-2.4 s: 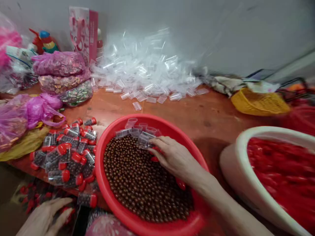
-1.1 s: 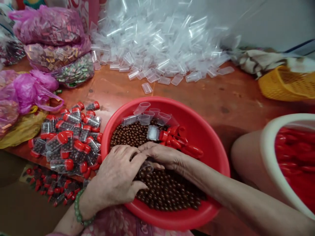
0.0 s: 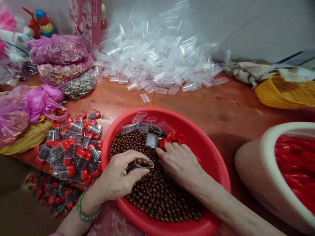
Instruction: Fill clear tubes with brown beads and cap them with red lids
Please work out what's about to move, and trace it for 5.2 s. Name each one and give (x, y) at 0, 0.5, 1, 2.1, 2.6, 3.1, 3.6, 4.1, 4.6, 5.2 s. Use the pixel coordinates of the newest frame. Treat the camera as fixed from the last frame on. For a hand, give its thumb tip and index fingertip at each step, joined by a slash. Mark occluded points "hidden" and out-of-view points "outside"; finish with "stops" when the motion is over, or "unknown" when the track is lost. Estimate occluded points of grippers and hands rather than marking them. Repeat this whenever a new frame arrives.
clear plastic tube: (142, 165) (141, 168) (134, 167) (133, 166) (137, 169) (139, 172) (143, 173) (141, 172) (141, 170) (141, 166)
red lid: hidden (170, 146) (151, 172) (141, 178) (144, 184) (164, 176) (152, 165) (159, 164) (160, 163) (163, 162)
left hand: (148, 170)/(153, 166) (150, 176)/(152, 169) (152, 175)/(149, 166) (157, 177)/(143, 172) (164, 190)/(145, 173) (161, 188)/(148, 175) (153, 180)/(158, 181) (152, 178)/(157, 175) (150, 175)/(155, 172) (150, 174)/(156, 169)
right hand: (164, 155)/(160, 156) (180, 155)/(173, 151) (148, 168)/(152, 166) (148, 179)/(134, 167) (150, 187)/(139, 179) (164, 179)/(152, 169) (153, 169)/(149, 165) (163, 168)/(156, 163) (163, 169)/(158, 164) (166, 169)/(162, 162)

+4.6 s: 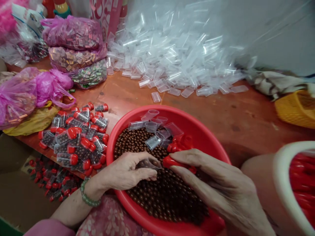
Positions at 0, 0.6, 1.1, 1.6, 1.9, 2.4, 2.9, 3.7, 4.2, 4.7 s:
clear plastic tube: (148, 166) (149, 162) (148, 168) (144, 162) (142, 163) (143, 160) (139, 158) (141, 168) (114, 201) hidden
red lid: (172, 162) (176, 161) (156, 161) (148, 155) (147, 156) (149, 153) (143, 151) (143, 157) (117, 192) hidden
clear plastic tube: (153, 142) (153, 142) (153, 142) (153, 142) (153, 142) (153, 142) (153, 142) (153, 142) (153, 142) (149, 150)
left hand: (158, 173)/(163, 170) (159, 171)/(165, 167) (167, 181)/(167, 179) (155, 167)/(153, 170) (154, 165)/(151, 172) (159, 166)/(153, 171) (150, 159)/(151, 165) (143, 150)/(146, 161) (115, 180)/(122, 192) (63, 193)/(63, 188)
right hand: (173, 168)/(170, 162) (178, 168)/(176, 161) (156, 166)/(156, 163) unknown

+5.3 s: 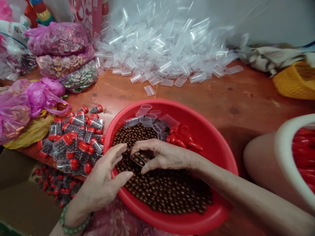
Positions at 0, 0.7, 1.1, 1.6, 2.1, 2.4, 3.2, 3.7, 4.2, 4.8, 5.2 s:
clear plastic tube: (140, 158) (146, 162) (142, 164) (140, 164) (139, 156) (140, 157) (150, 166) (142, 160) (145, 162) (146, 165) (144, 164)
red lid: hidden hidden hidden hidden hidden (178, 141) (170, 173) (158, 169) (175, 157) (150, 162) (147, 156)
left hand: (132, 170)/(128, 144) (150, 168)/(149, 146) (153, 170)/(152, 171) (155, 170)/(150, 175) (150, 160)/(151, 159) (151, 160)/(152, 160) (173, 175)/(164, 167) (159, 165)/(152, 159) (159, 166)/(159, 162) (159, 171)/(166, 166) (157, 170)/(157, 171)
right hand: (140, 174)/(133, 160) (156, 170)/(148, 158) (154, 169)/(146, 167) (148, 169)/(153, 172) (177, 147)/(177, 149) (181, 144)/(178, 146) (184, 159)/(188, 150) (170, 173)/(158, 168) (175, 162)/(169, 150) (158, 165)/(144, 158) (143, 185)/(143, 148)

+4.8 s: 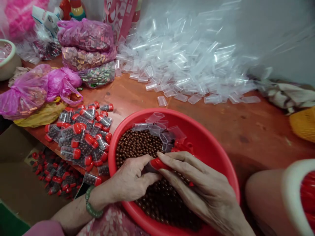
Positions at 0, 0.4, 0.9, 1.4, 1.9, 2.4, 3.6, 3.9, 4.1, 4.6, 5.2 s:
clear plastic tube: (150, 168) (148, 166) (147, 170) (147, 174) hidden hidden hidden hidden hidden hidden hidden
red lid: (158, 163) (153, 159) (151, 163) (149, 164) (99, 194) hidden hidden hidden hidden hidden hidden
clear plastic tube: hidden hidden hidden hidden (165, 137) (162, 139) (145, 163) (157, 167) (160, 172) (154, 166) (149, 166)
left hand: (164, 176)/(171, 172) (161, 174)/(161, 176) (172, 179)/(168, 178) (148, 152)/(154, 165) (97, 181)/(103, 186) (65, 195)/(68, 185) (146, 172)/(147, 142) (156, 175)/(164, 157) (160, 179)/(167, 178) (152, 172)/(152, 176) (151, 171)/(158, 174)
right hand: (164, 169)/(155, 158) (144, 186)/(153, 150) (143, 176)/(148, 152) (143, 176)/(147, 156) (176, 141)/(165, 136) (164, 142)/(162, 141) (150, 175)/(132, 160) (162, 179)/(151, 167) (166, 189)/(159, 167) (159, 176)/(156, 171) (152, 173)/(161, 176)

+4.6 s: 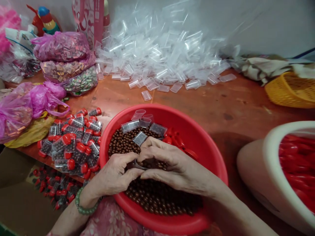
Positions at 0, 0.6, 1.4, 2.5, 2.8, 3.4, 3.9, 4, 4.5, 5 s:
clear plastic tube: (140, 165) (136, 164) (138, 159) (138, 157) (134, 154) (137, 158) (136, 160) (137, 159) (135, 160) (136, 164)
red lid: hidden hidden (167, 140) (157, 154) (145, 152) (154, 146) (138, 153) (138, 153) (139, 152) (138, 158)
left hand: (141, 170)/(142, 173) (140, 170)/(147, 171) (142, 163)/(147, 161) (151, 163)/(148, 157) (144, 160)/(144, 156) (145, 164)/(146, 159) (143, 164)/(146, 161) (144, 165)/(148, 162) (142, 166)/(145, 165) (142, 171)/(142, 170)
right hand: (142, 173)/(140, 169) (138, 172)/(147, 173) (170, 146)/(163, 147) (163, 159)/(154, 153) (152, 157)/(144, 150) (156, 147)/(149, 136) (144, 156)/(136, 153) (144, 155)/(137, 153) (143, 156)/(137, 155) (144, 163)/(133, 158)

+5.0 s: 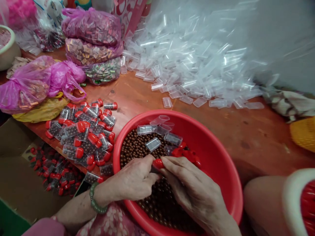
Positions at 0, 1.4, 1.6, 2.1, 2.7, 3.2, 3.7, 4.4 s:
clear plastic tube: (155, 169) hidden (74, 189) hidden hidden hidden hidden hidden
red lid: (158, 163) (116, 195) (80, 192) hidden hidden hidden hidden hidden
clear plastic tube: (153, 144) (151, 146) (151, 146) (150, 151) (149, 161) (160, 164) (154, 165) (150, 167)
left hand: (157, 176)/(158, 176) (119, 180)/(129, 198) (82, 183)/(83, 191) (85, 196)/(88, 185) (147, 172)/(143, 142) (164, 173)/(169, 159) (160, 174)/(163, 168) (157, 177)/(152, 174)
right hand: (166, 171)/(158, 162) (163, 148)/(150, 141) (158, 144)/(148, 144) (145, 157)/(140, 159) (152, 169)/(137, 153) (172, 173)/(167, 163) (168, 171)/(161, 168) (161, 174)/(160, 171)

